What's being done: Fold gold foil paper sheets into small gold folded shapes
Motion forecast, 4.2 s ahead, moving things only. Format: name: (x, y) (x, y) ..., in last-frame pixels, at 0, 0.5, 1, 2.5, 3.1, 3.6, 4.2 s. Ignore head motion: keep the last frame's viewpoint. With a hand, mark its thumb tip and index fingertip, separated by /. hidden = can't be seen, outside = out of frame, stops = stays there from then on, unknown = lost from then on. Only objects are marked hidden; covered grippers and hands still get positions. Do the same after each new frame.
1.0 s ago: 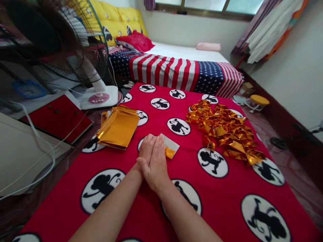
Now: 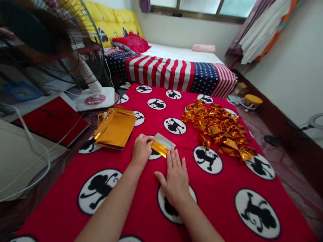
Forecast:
left hand: (151, 141)/(153, 142) (153, 141)/(151, 139) (156, 140)/(156, 139) (160, 154)/(161, 156) (161, 154)/(159, 156) stops
right hand: (157, 170)/(168, 152) (164, 169)/(166, 156) (164, 167)/(164, 158) (169, 160)/(167, 158) (169, 158)/(167, 159) stops

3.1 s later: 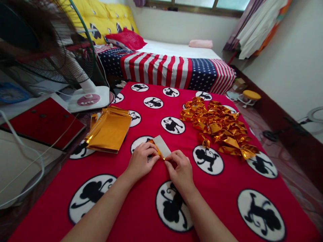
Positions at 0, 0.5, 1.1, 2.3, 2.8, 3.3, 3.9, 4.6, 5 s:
gold foil paper with gray backing: (160, 147) (160, 147) (159, 147) (159, 147) (158, 147) (159, 146) (158, 146) (159, 147) (169, 150)
right hand: (167, 160)/(166, 161) (167, 159)/(166, 162) (166, 158)/(166, 161) (166, 158)/(167, 161) (164, 159)/(161, 155) (165, 159)/(161, 155) (166, 156)/(166, 152) (167, 147)/(169, 140) (173, 158)/(171, 157)

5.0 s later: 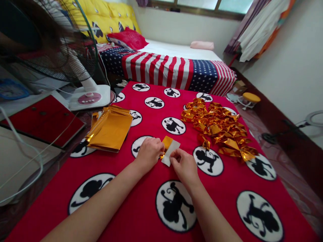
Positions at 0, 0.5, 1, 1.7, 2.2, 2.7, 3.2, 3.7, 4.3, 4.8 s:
left hand: (161, 152)/(162, 153) (162, 158)/(163, 158) (162, 159)/(163, 158) (161, 157)/(163, 158) (161, 157)/(164, 157) (161, 157)/(164, 158) (163, 157)/(163, 158) stops
right hand: (174, 158)/(171, 157) (173, 168)/(167, 162) (172, 166)/(166, 163) (173, 166)/(165, 162) (169, 158)/(167, 160) (168, 155)/(169, 158) (168, 155)/(169, 158) (168, 155)/(169, 158) (169, 155)/(170, 157) (172, 156)/(170, 157)

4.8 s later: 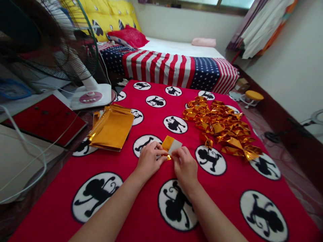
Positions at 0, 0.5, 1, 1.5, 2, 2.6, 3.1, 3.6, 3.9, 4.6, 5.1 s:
gold foil paper with gray backing: (171, 147) (170, 147) (170, 146) (170, 146) (170, 145) (171, 146) (171, 147) (169, 150) (171, 151) (171, 167) (162, 159)
left hand: (166, 157)/(168, 154) (165, 159)/(169, 155) (165, 159)/(169, 155) (165, 159)/(168, 154) (165, 159)/(168, 154) (167, 155)/(168, 153) (166, 155)/(168, 152) (166, 156)/(168, 153) (165, 155)/(165, 148) (163, 155)/(164, 152) (160, 147)/(163, 147)
right hand: (174, 155)/(172, 156) (172, 158)/(172, 159) (172, 155)/(174, 158) (169, 154)/(173, 158) (172, 152)/(176, 156) (172, 155)/(175, 159) (169, 165)/(168, 161) (171, 137)/(173, 134) (171, 140)/(171, 140) (181, 168)/(180, 168) (170, 174)/(165, 169)

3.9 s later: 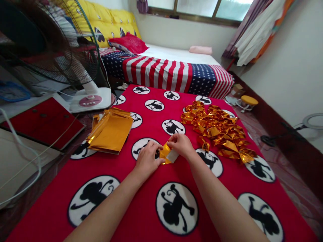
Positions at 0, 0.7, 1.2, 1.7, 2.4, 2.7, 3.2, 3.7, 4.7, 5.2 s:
gold foil paper with gray backing: (169, 154) (169, 170) (160, 162) (161, 164) (161, 165) (162, 166) (161, 165) (160, 163) stops
left hand: (163, 158)/(164, 151) (161, 158)/(163, 155) (158, 150)/(161, 150) (162, 158)/(164, 158) (164, 158)/(163, 157) (162, 163)/(163, 159) (161, 172)/(163, 159) stops
right hand: (169, 144)/(169, 143) (179, 171)/(178, 170) (168, 176)/(163, 172) (173, 171)/(165, 167) (175, 177)/(163, 166) (174, 178)/(164, 176) (170, 174)/(165, 174) (167, 170)/(165, 172) (162, 164)/(161, 167) (162, 165)/(161, 166)

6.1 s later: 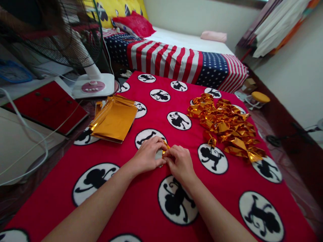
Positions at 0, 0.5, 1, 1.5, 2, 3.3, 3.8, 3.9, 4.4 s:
left hand: (164, 160)/(167, 152) (164, 162)/(167, 152) (165, 163)/(166, 152) (165, 164)/(167, 153) (165, 164)/(167, 152) (163, 157)/(167, 151) (164, 157)/(167, 152) (164, 157)/(167, 151) (166, 144)/(169, 144)
right hand: (167, 157)/(165, 159) (167, 158)/(165, 159) (166, 158)/(165, 158) (169, 158)/(168, 157) (172, 158)/(170, 157) (166, 173)/(159, 171) (169, 169)/(165, 165) (164, 171)/(164, 165) (163, 171)/(163, 167)

